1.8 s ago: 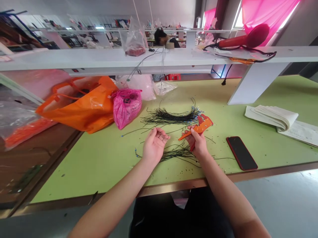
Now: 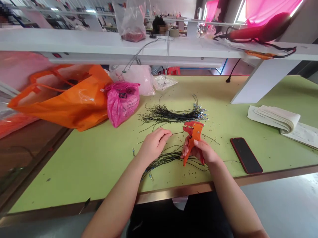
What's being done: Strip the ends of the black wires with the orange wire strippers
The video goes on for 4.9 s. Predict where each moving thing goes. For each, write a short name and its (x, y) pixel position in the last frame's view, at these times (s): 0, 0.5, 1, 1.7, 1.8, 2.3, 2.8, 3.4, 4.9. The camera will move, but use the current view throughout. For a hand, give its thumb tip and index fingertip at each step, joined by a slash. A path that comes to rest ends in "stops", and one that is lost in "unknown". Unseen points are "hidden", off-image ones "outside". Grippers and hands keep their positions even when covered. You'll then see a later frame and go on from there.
orange wire strippers: (194, 138) (189, 142) (190, 141) (190, 140) (190, 140) (185, 142) (186, 142) (187, 143) (204, 134)
thin black wire: (168, 134) (168, 135) (168, 134) (170, 139) (168, 138) (159, 145) (157, 146) (151, 146) (140, 143)
left hand: (170, 134)/(172, 137) (170, 136)/(172, 138) (171, 136)/(172, 138) (174, 138)/(171, 144) (173, 137)/(169, 146) (163, 129)/(162, 139) (161, 129)/(159, 140) (154, 129)/(152, 140) (130, 116)/(130, 130)
right hand: (194, 141)/(187, 144) (190, 145)/(184, 151) (190, 144)/(186, 150) (187, 143)/(190, 153) (186, 143)/(189, 153) (182, 147)/(184, 156) (188, 147)/(182, 155) (194, 151)/(181, 156) (205, 137)/(198, 141)

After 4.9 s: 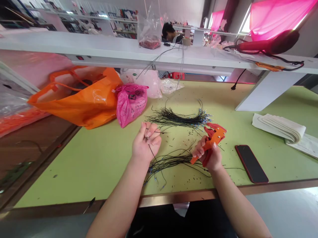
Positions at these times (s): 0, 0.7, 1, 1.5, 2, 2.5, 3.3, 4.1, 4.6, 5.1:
orange wire strippers: (212, 140) (195, 141) stops
thin black wire: (150, 145) (181, 155) (184, 159) (186, 161) (187, 162) stops
left hand: (142, 119)/(142, 132) (187, 153)/(185, 162) (191, 159)/(185, 167) (192, 160)/(187, 168) (193, 162)/(187, 169) (193, 164)/(188, 171) (194, 166)/(188, 174) (191, 164)/(185, 172) (193, 164)/(186, 172) (194, 166)/(187, 173)
right hand: (214, 143)/(205, 146) (196, 148)/(186, 149) (195, 148)/(185, 149) (195, 148)/(185, 149) (196, 145)/(187, 153) (195, 146)/(189, 156) (198, 146)/(191, 155) (195, 149)/(188, 149) (193, 149)/(187, 152) (196, 147)/(188, 152)

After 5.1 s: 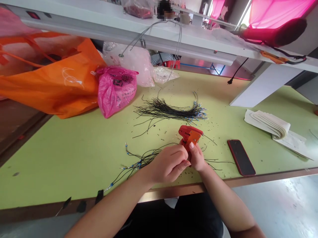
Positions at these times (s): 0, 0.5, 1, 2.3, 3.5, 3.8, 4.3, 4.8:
orange wire strippers: (190, 138) (189, 138) (190, 138) (216, 134) (228, 134) (241, 136) (217, 135) (212, 130)
thin black wire: (182, 160) (183, 161) (183, 161) (168, 152) hidden hidden hidden hidden
left hand: (188, 162)/(180, 170) (188, 163)/(180, 170) (188, 164)/(179, 170) (161, 157)/(152, 166) (158, 158)/(153, 163) (156, 158)/(150, 159) (169, 117)/(169, 117) (172, 103)/(172, 106)
right hand: (190, 142)/(182, 146) (190, 143)/(183, 151) (191, 143)/(184, 151) (201, 135)/(205, 133) (218, 130)/(217, 130) (228, 132)/(226, 131) (206, 135)/(205, 133) (202, 133)/(201, 131)

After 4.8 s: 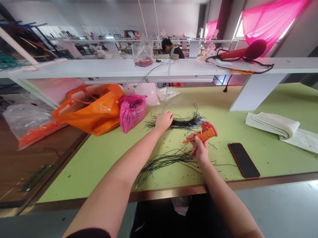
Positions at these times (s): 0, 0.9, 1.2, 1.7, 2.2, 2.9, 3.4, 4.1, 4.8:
orange wire strippers: (204, 134) (201, 131) (205, 131) (198, 135) (199, 135) (188, 140) (183, 144) stops
thin black wire: (172, 119) (184, 106) (178, 101) (174, 142) (162, 140) (150, 141) (145, 143) stops
left hand: (172, 116)/(173, 118) (182, 100)/(182, 97) (180, 102)/(178, 91) (166, 146)/(175, 142) (157, 145)/(163, 141) (166, 137)/(170, 137) (168, 139)/(171, 139) (167, 140)/(170, 141) (164, 140)/(170, 143)
right hand: (196, 137)/(195, 136) (196, 131)/(196, 128) (201, 129)/(201, 127) (190, 138)/(191, 134) (192, 136)/(193, 134) (186, 143)/(181, 144) (183, 150)/(177, 153) (179, 150)/(177, 153) (178, 149)/(182, 157)

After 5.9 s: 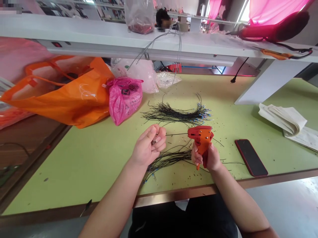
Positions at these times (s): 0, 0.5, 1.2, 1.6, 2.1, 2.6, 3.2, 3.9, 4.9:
orange wire strippers: (202, 140) (203, 138) (192, 145) (214, 134) (196, 141) (191, 140) (194, 140) (192, 141) (191, 142)
thin black wire: (158, 137) (139, 126) (144, 145) (129, 137) (143, 170) (145, 197) (148, 204) stops
left hand: (157, 126)/(154, 137) (134, 117)/(132, 120) (173, 135)/(170, 152) (143, 118)/(147, 133) (176, 140)/(176, 152) (182, 145)/(180, 150) (185, 147)/(182, 153) (184, 148)/(182, 154) (185, 149)/(185, 156)
right hand: (210, 143)/(197, 152) (206, 141)/(197, 149) (198, 148)/(185, 158) (226, 129)/(210, 138) (201, 145)/(188, 148) (194, 144)/(182, 146) (198, 144)/(183, 146) (194, 144)/(184, 147) (193, 146)/(184, 153)

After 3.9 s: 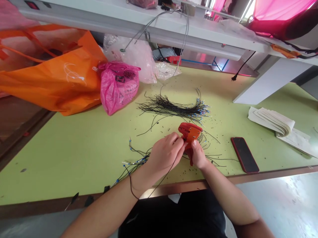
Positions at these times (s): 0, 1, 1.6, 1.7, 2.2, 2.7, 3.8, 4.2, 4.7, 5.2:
right hand: (192, 140)/(182, 142) (191, 141)/(182, 148) (195, 139)/(182, 142) (194, 139)/(183, 145) (191, 140)/(182, 148) (191, 141)/(184, 149) (197, 140)/(180, 141) (199, 138)/(178, 141) (196, 139)/(181, 142) (195, 140)/(182, 145)

